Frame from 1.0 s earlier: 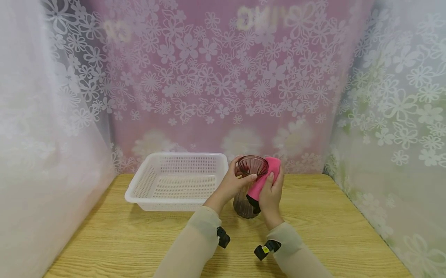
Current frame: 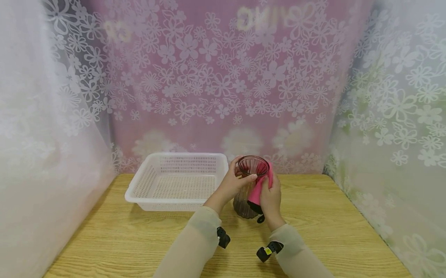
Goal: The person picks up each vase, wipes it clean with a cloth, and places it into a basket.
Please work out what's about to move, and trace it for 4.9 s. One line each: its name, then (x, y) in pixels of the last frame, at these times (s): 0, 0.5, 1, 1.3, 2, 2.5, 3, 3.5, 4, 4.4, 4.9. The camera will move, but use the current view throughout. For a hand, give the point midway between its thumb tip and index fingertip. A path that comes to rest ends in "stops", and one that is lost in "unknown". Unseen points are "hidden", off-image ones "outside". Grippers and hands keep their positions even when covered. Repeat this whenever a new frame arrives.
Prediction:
pink cloth with black trim: (261, 189) (260, 193) (261, 198) (262, 201) (263, 206) (264, 207) (266, 205) (271, 196) (274, 191) (275, 186) (272, 182)
right hand: (271, 169) (269, 173) (269, 178) (270, 182) (269, 188) (268, 190) (272, 186) (281, 178) (288, 172) (290, 166) (288, 162)

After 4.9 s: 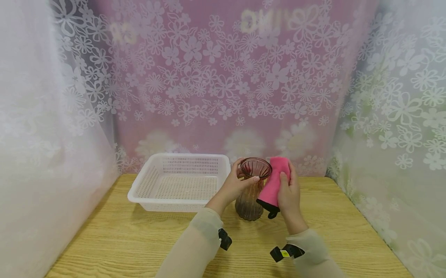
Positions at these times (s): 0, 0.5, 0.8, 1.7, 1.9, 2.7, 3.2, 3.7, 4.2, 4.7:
pink cloth with black trim: (274, 184) (269, 182) (267, 182) (267, 184) (267, 185) (263, 194) (264, 200) (265, 205) (265, 207) (265, 208)
right hand: (291, 164) (287, 164) (285, 165) (283, 168) (280, 168) (271, 173) (270, 181) (270, 185) (270, 189) (270, 190)

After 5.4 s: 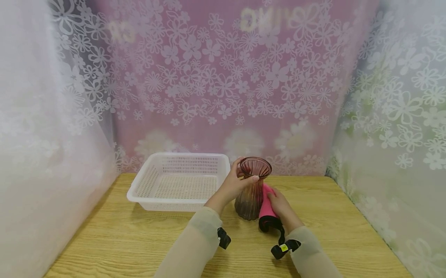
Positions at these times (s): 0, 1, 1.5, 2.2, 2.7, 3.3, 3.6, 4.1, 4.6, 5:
pink cloth with black trim: (267, 206) (275, 196) (277, 194) (278, 192) (279, 193) (277, 191) (277, 191) (275, 187) (270, 182) (263, 179)
right hand: (273, 188) (284, 179) (286, 175) (288, 173) (289, 172) (289, 171) (289, 171) (290, 165) (286, 163) (280, 161)

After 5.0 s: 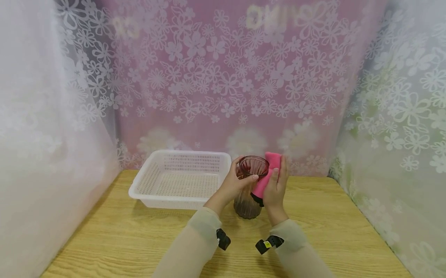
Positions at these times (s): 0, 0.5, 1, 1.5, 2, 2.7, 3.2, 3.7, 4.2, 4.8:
pink cloth with black trim: (266, 179) (265, 177) (265, 179) (264, 181) (261, 187) (260, 193) (260, 197) (260, 202) (261, 207) (263, 207)
right hand: (284, 161) (282, 162) (283, 163) (279, 164) (271, 173) (268, 174) (270, 178) (269, 181) (269, 187) (270, 188)

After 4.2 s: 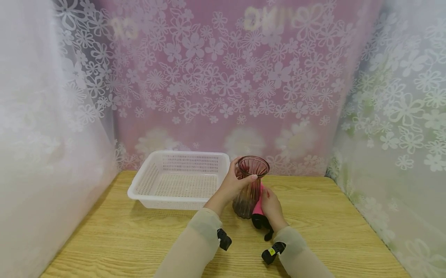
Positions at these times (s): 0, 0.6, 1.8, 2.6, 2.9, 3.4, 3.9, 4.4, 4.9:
pink cloth with black trim: (259, 206) (262, 207) (276, 187) (267, 181) (264, 181) (264, 181) (262, 184) (259, 188) (260, 194)
right hand: (268, 186) (269, 188) (293, 167) (284, 164) (280, 163) (281, 163) (276, 165) (270, 168) (268, 172)

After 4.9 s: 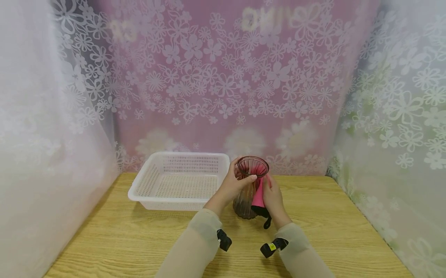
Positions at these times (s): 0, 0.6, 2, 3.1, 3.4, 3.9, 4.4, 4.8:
pink cloth with black trim: (260, 194) (261, 200) (263, 207) (273, 194) (275, 190) (276, 184) (272, 180) (268, 178)
right hand: (268, 172) (268, 179) (268, 187) (284, 176) (287, 170) (290, 163) (289, 160) (285, 160)

